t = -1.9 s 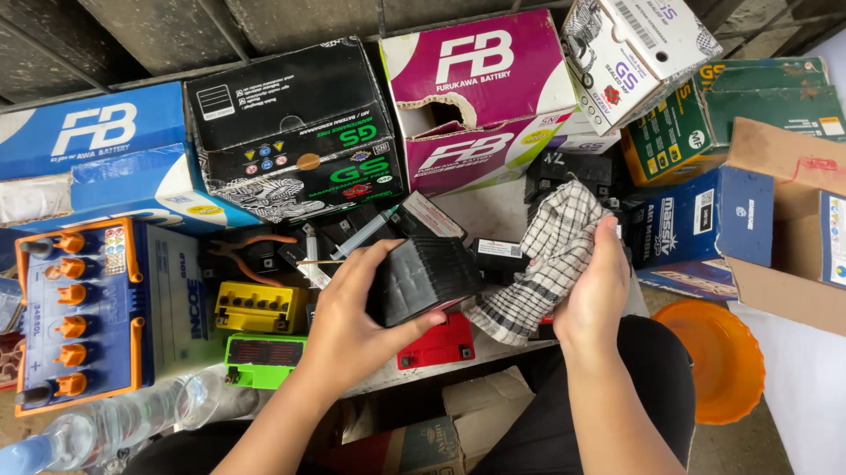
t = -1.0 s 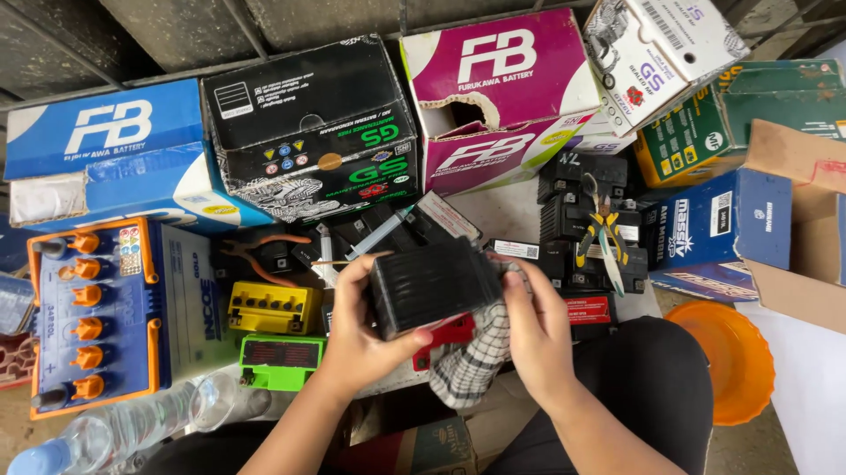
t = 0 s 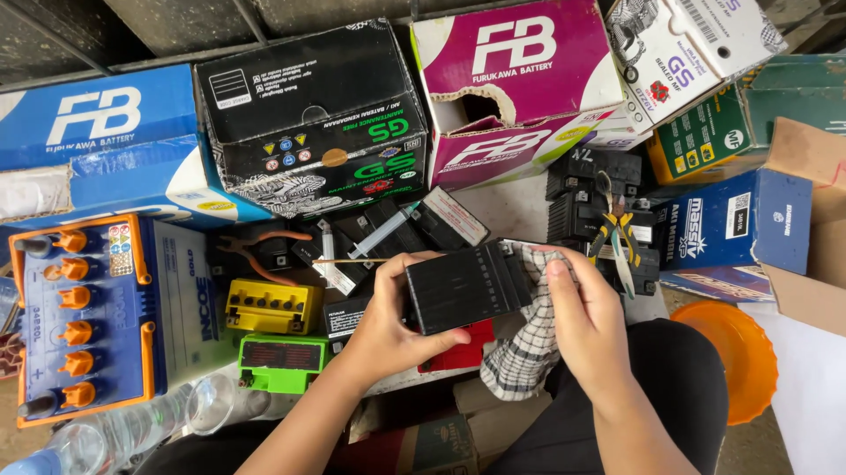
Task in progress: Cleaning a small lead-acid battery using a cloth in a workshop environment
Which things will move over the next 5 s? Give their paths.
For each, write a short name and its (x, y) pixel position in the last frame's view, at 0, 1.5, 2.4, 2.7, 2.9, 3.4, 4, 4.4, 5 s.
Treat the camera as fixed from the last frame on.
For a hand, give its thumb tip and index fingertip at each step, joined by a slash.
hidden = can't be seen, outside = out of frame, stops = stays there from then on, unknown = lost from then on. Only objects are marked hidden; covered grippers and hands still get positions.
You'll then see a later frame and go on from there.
small black lead-acid battery: (465, 286) (432, 262) (452, 277) (456, 293) stops
black-and-white checkered cloth: (529, 327) (554, 330) (568, 321) (566, 325) (568, 330) (577, 336) (581, 334) (584, 359) (595, 385)
left hand: (463, 342)/(423, 261) (432, 301)/(382, 238) (454, 329)/(405, 261) (455, 336)/(416, 274) (454, 335)/(416, 272) (454, 333)/(415, 270) (452, 333)/(414, 270) (453, 334)/(414, 269) (452, 337)/(418, 261)
right hand: (554, 266)/(533, 249) (505, 284)/(492, 258) (543, 250)/(558, 247) (543, 250)/(562, 243) (542, 256)/(566, 241) (554, 261)/(582, 257) (563, 258)/(571, 251) (551, 307)/(549, 268) (568, 325)/(566, 287)

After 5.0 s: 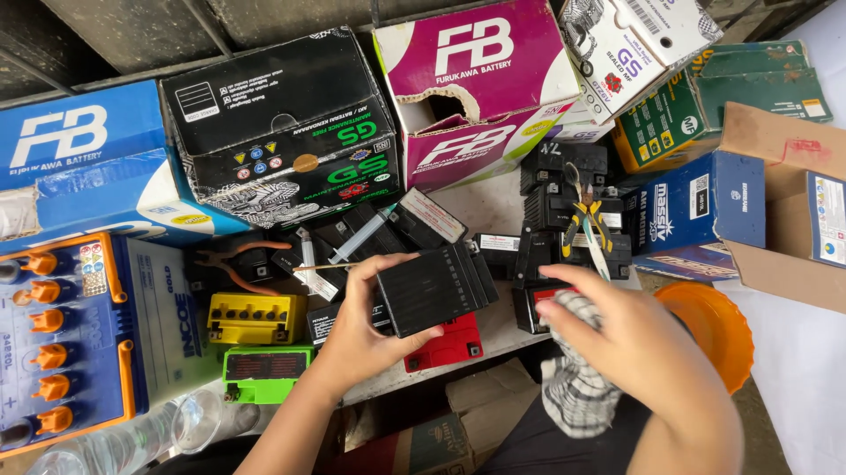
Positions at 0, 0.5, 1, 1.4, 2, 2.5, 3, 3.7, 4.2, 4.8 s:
black-and-white checkered cloth: (576, 369) (417, 304) (396, 316) (389, 311) (395, 357) (398, 365) (435, 332) (412, 316) (402, 307) (470, 312)
left hand: (436, 334)/(397, 262) (421, 327)/(406, 261) (410, 319)/(407, 261) (413, 323)/(404, 262) (420, 335)/(405, 262) (417, 331)/(404, 261) (430, 329)/(406, 259) (421, 325)/(406, 258) (427, 330)/(403, 256) (436, 333)/(403, 257)
right hand: (546, 313)/(542, 277) (399, 328)/(414, 282) (392, 343)/(394, 299) (393, 337)/(391, 298) (401, 358)/(397, 318) (395, 366)/(387, 340) (442, 291)/(435, 276) (407, 304)/(397, 289) (400, 307)/(387, 294) (473, 283)/(467, 270)

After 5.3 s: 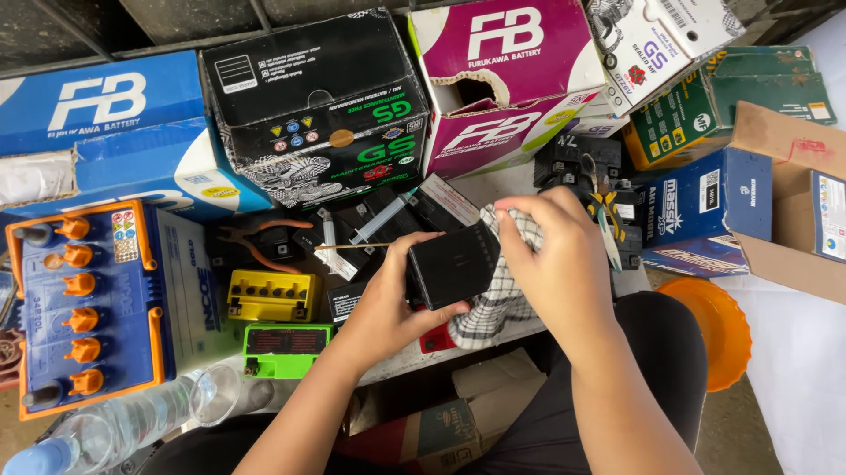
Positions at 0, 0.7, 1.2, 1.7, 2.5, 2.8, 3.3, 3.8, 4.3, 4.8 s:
black-and-white checkered cloth: (500, 280) (511, 273) (563, 255) (530, 266) (476, 350) (388, 281) (416, 290) (417, 295) (417, 289) (394, 294)
left hand: (464, 311)/(436, 238) (463, 311)/(438, 239) (461, 312)/(432, 237) (463, 312)/(432, 237) (476, 398)/(467, 360) (382, 290)/(365, 264) (408, 293)/(404, 281) (406, 292)/(403, 289) (407, 294)/(406, 281) (387, 303)/(377, 291)
right hand: (506, 215)/(499, 206) (509, 221)/(506, 211) (572, 223)/(565, 215) (518, 248)/(512, 240) (570, 375)/(478, 325) (438, 328)/(444, 221) (455, 308)/(439, 198) (443, 307)/(442, 220) (450, 299)/(450, 225) (453, 331)/(482, 217)

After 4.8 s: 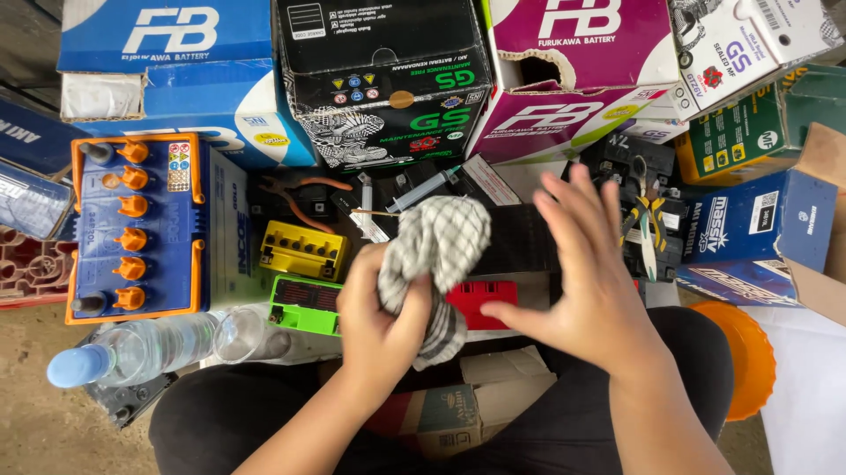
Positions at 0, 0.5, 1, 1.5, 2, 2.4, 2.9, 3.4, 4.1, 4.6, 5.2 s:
small black lead-acid battery: (508, 239) (508, 239) (510, 237) (445, 216) (511, 254) (509, 255) (502, 250) (496, 250) (494, 245) (493, 249) (497, 251)
black-and-white checkered cloth: (434, 268) (572, 315) (601, 280) (572, 282) (555, 270) (547, 266) (533, 250) (518, 246) (482, 265) (478, 300) (519, 287)
left hand: (426, 276)/(417, 262) (555, 364)/(551, 303) (520, 284)/(514, 198) (443, 188)/(401, 180) (506, 245)/(449, 225) (490, 251)/(450, 231) (482, 243)/(437, 206) (488, 311)/(440, 203) (483, 321)/(450, 207) (475, 314)/(449, 208) (482, 313)/(452, 209)
right hand: (486, 314)/(540, 201) (562, 337)/(603, 311) (601, 263)/(661, 249) (567, 261)/(613, 235) (530, 277)/(597, 223) (522, 279)/(589, 221) (519, 259)/(567, 193) (503, 273)/(529, 211) (493, 278)/(479, 233) (492, 307)/(468, 266) (531, 297)/(512, 247)

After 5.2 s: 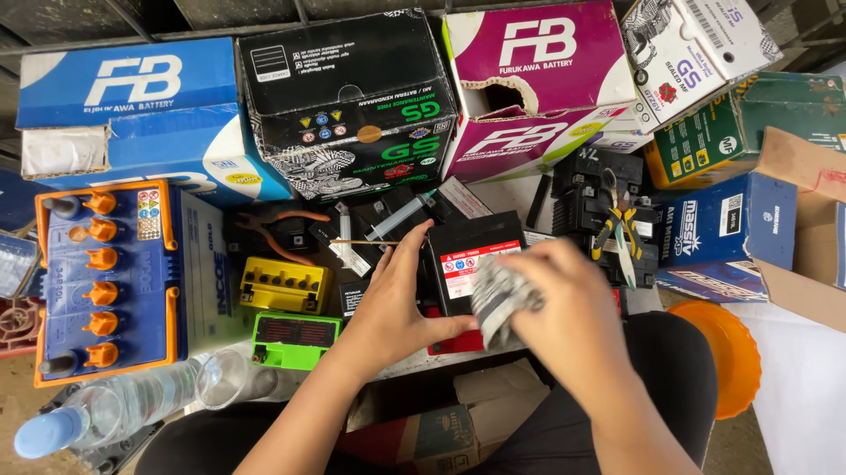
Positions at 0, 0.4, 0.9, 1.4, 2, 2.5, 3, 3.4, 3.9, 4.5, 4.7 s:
black-and-white checkered cloth: (502, 297) (472, 264) (470, 266) (466, 266) (500, 274) (504, 255) (497, 322) (460, 295) (466, 285) (470, 285) (516, 261)
right hand: (515, 306)/(493, 258) (491, 270)/(479, 222) (483, 269)/(474, 228) (482, 271)/(472, 228) (512, 275)/(501, 236) (517, 257)/(511, 213) (512, 329)/(480, 295) (472, 314)/(441, 279) (486, 296)/(461, 256) (490, 293)/(465, 254) (529, 267)/(521, 225)

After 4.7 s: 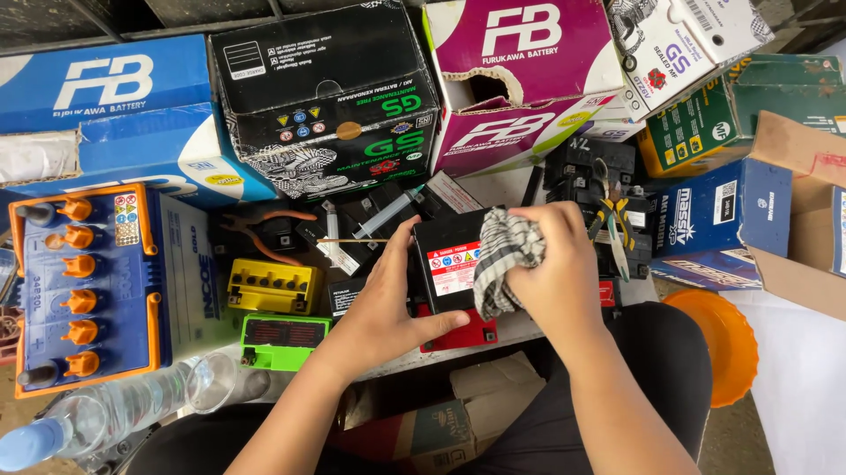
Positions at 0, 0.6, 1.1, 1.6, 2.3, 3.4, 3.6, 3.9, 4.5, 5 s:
black-and-white checkered cloth: (505, 257) (530, 265) (528, 258) (534, 255) (534, 261) (538, 257) (537, 249) (595, 240) (498, 280) (452, 302)
left hand: (463, 328)/(416, 221) (466, 326)/(415, 220) (469, 323)/(416, 217) (449, 284)/(404, 213) (455, 291)/(413, 219) (465, 276)/(404, 188) (461, 269)/(404, 180) (460, 270)/(416, 188) (467, 294)/(431, 203) (454, 293)/(435, 207)
right hand: (519, 263)/(509, 220) (521, 257)/(525, 238) (518, 241)/(516, 226) (521, 240)/(514, 215) (534, 233)/(516, 213) (521, 234)/(529, 206) (550, 224)/(560, 204) (624, 217)/(659, 208) (526, 281)/(497, 240) (465, 308)/(447, 265)

